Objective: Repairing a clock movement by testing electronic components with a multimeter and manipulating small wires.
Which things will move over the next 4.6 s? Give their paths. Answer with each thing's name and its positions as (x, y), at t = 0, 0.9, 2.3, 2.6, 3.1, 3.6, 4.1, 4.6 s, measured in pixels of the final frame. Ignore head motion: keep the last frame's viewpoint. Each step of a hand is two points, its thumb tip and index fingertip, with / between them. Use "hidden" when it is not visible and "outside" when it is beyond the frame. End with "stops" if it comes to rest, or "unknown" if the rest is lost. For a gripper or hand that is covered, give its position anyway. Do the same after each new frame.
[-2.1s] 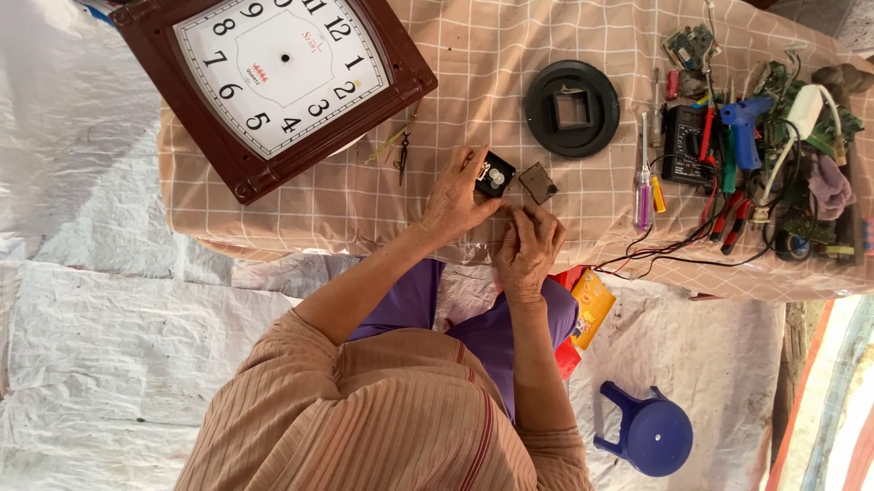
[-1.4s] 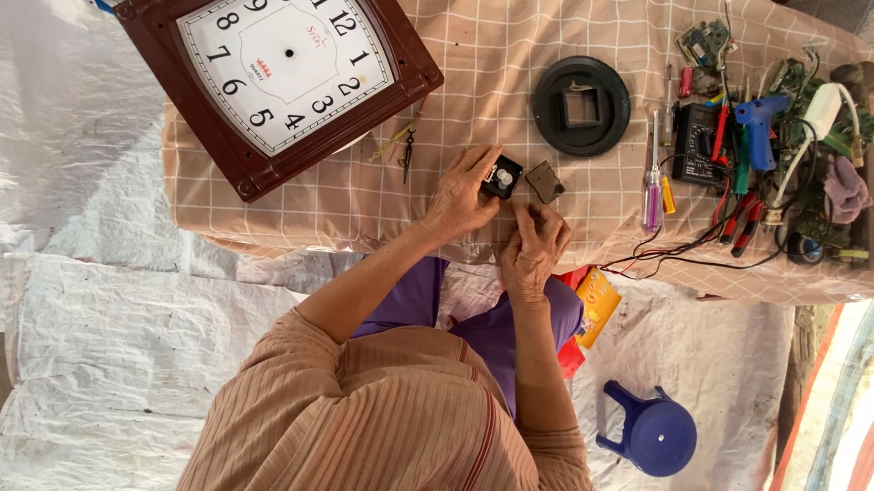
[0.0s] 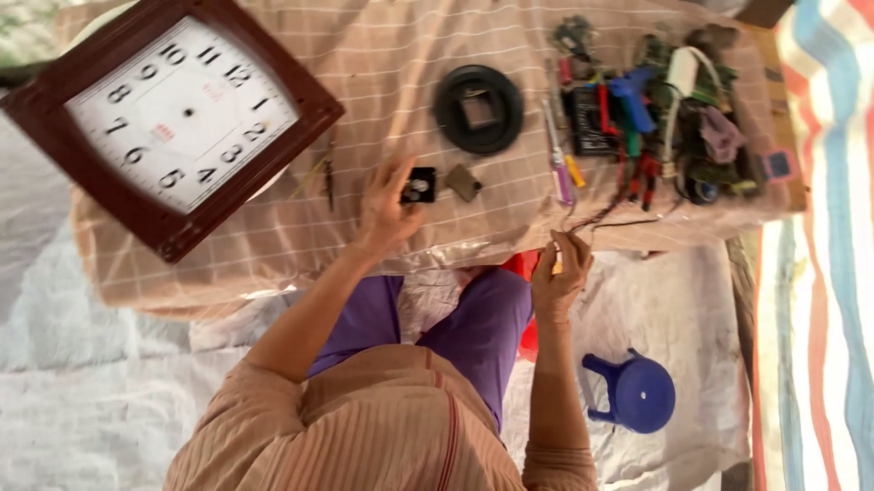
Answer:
black clock movement housing: (418, 184) (420, 182) (390, 186) stops
small white plastic gears: (419, 185) (420, 182) (392, 186) stops
left hand: (416, 207)/(414, 157) (420, 200)/(422, 154) (388, 203)/(387, 161) (389, 207)/(388, 160) (387, 204)/(381, 160) (418, 262)/(423, 239) (420, 285)/(426, 268) (411, 290)/(416, 274)
right hand: (552, 245)/(551, 233) (468, 236)/(466, 224) (455, 193)/(466, 167) (454, 192)/(462, 168) (467, 204)/(475, 181) (625, 204)/(635, 194) (618, 135)/(624, 129) (599, 119)/(615, 117)

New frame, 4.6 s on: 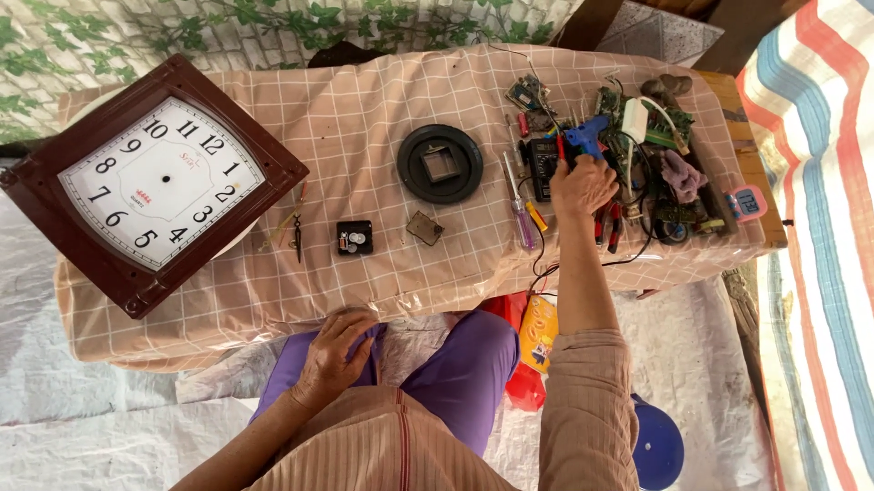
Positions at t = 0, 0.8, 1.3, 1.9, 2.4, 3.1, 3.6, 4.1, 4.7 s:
red and black multimeter probes: (560, 147) (566, 147) (550, 147) (531, 162) (501, 172) (488, 172) (487, 174) (486, 175) (478, 179)
left hand: (370, 336)/(375, 319) (336, 284)/(334, 275) (358, 238)/(353, 235) (361, 239)/(359, 234) (353, 237)/(352, 231) (339, 230)/(337, 221) (386, 252)/(387, 250) (395, 263)/(397, 248) (332, 267)/(330, 259)
right hand: (562, 163)/(577, 161) (575, 162)/(574, 157) (559, 163)/(556, 155) (532, 183)/(538, 174) (506, 186)/(510, 175) (493, 186)/(494, 176) (491, 188)/(492, 178) (491, 188)/(492, 179) (485, 191)/(484, 182)

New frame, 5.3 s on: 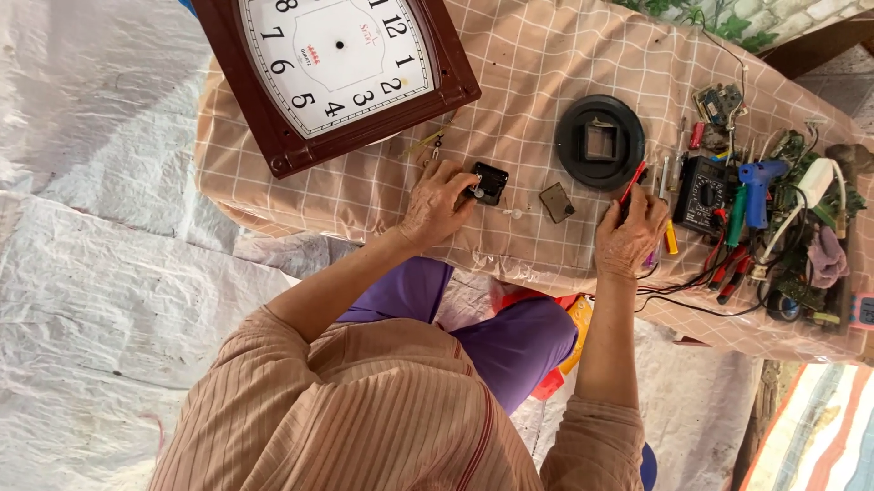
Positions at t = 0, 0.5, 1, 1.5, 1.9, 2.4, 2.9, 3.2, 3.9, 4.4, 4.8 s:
red and black multimeter probes: (632, 184) (612, 192) stops
left hand: (472, 199)/(476, 180) (474, 201)/(480, 169) (470, 198)/(476, 166) (470, 198)/(475, 168) (473, 197)/(476, 168) (469, 190)/(477, 165) (468, 188)/(474, 167) (468, 193)/(477, 165) (468, 193)/(479, 165) (468, 194)/(478, 167) (470, 196)/(475, 157)
right hand: (617, 202)/(634, 184) (586, 197)/(591, 189) (486, 191)/(494, 175) (490, 188)/(491, 176) (491, 190)/(493, 175) (491, 188)/(494, 176) (491, 190)/(497, 172) (484, 199)/(487, 199) (478, 200)/(482, 197) (491, 194)/(494, 172) (492, 191)/(494, 174)

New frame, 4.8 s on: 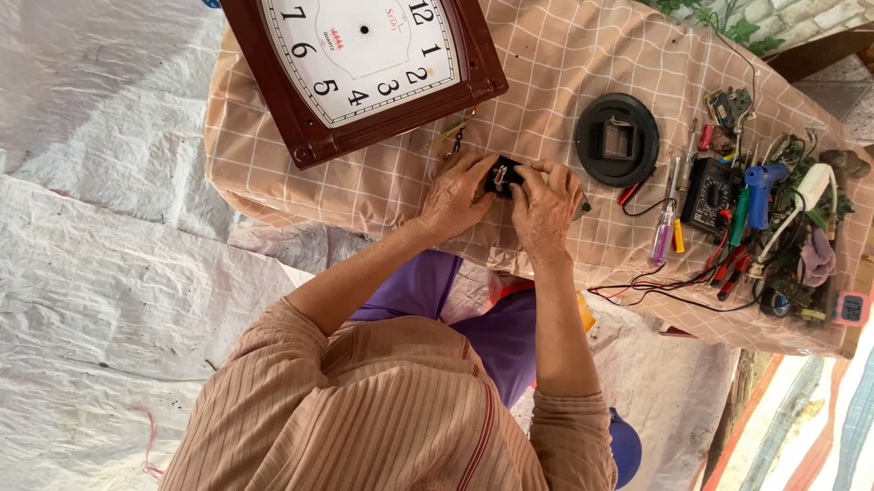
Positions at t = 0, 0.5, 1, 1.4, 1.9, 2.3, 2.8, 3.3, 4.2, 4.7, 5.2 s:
small circuit board with copper coil: (500, 175) (507, 171) (510, 172) (511, 171) (509, 173) (511, 171) (514, 172) (526, 171) (500, 174) (502, 169) (507, 169)
left hand: (493, 193)/(500, 154) (495, 193)/(496, 172) (497, 189)/(496, 180) (503, 196)/(492, 187) (508, 198)/(490, 191) (507, 194)/(491, 192) (504, 187)/(494, 187) (517, 227)/(511, 224) (493, 183)/(492, 154) (494, 190)/(501, 156) (493, 193)/(494, 158)
right hand: (514, 188)/(518, 171) (519, 184)/(524, 169) (522, 183)/(527, 169) (521, 182)/(526, 169) (519, 183)/(525, 170) (521, 182)/(527, 169) (525, 183)/(529, 169) (535, 182)/(541, 168) (514, 184)/(516, 168) stops

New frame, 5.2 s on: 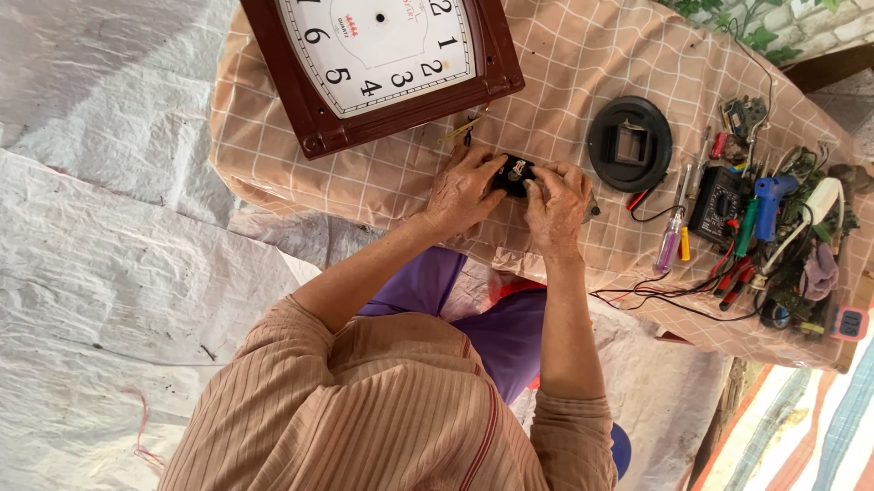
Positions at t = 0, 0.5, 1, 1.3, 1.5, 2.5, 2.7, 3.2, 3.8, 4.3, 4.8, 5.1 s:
small circuit board with copper coil: (519, 168) (527, 165) (518, 168) (511, 171) (510, 172) (502, 175) (504, 174) (502, 174) (504, 179) (509, 181) stops
right hand: (527, 180)/(533, 170) (530, 181)/(537, 173) (526, 182)/(531, 170) (520, 183)/(525, 169) (521, 183)/(525, 169) (520, 184)/(523, 166) (520, 185)/(524, 167) (524, 190)/(534, 168) (602, 254)/(606, 246) (669, 238)/(688, 235) (713, 221)/(724, 216) (715, 209)/(723, 199)

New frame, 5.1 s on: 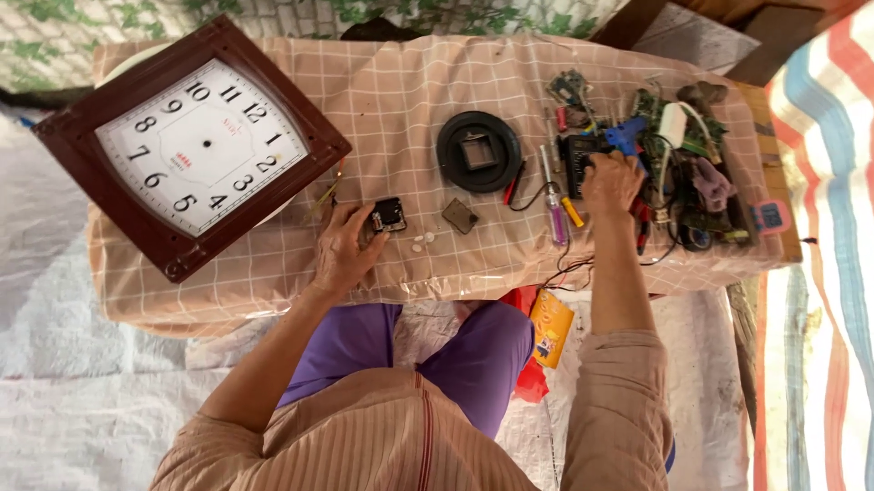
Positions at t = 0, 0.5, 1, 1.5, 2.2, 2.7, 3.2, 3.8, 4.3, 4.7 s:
red and black multimeter probes: (513, 187) (513, 187) (522, 175) (523, 174) (491, 200) (498, 197) (513, 194) (518, 186) (536, 188) (520, 204)
small yellow screwdriver: (571, 210) (571, 210) (571, 210) (571, 210) (571, 210) hidden hidden (551, 210) (540, 207) (548, 188)
left hand: (384, 232)/(371, 202) (388, 235)/(371, 200) (386, 233)/(370, 198) (383, 239)/(369, 202) (508, 209)/(505, 195) (506, 195)/(504, 190) (518, 188)/(518, 181) (521, 178)/(522, 171) (542, 181)/(541, 174) (525, 199)/(526, 192)
right hand: (590, 169)/(591, 159) (542, 179)/(548, 176) (509, 193)/(529, 183) (522, 194)/(528, 181) (508, 212)/(503, 203) (549, 224)/(562, 210) (536, 209)/(547, 206) (559, 224)/(566, 216) (535, 218)/(544, 216) (538, 209)/(547, 204)

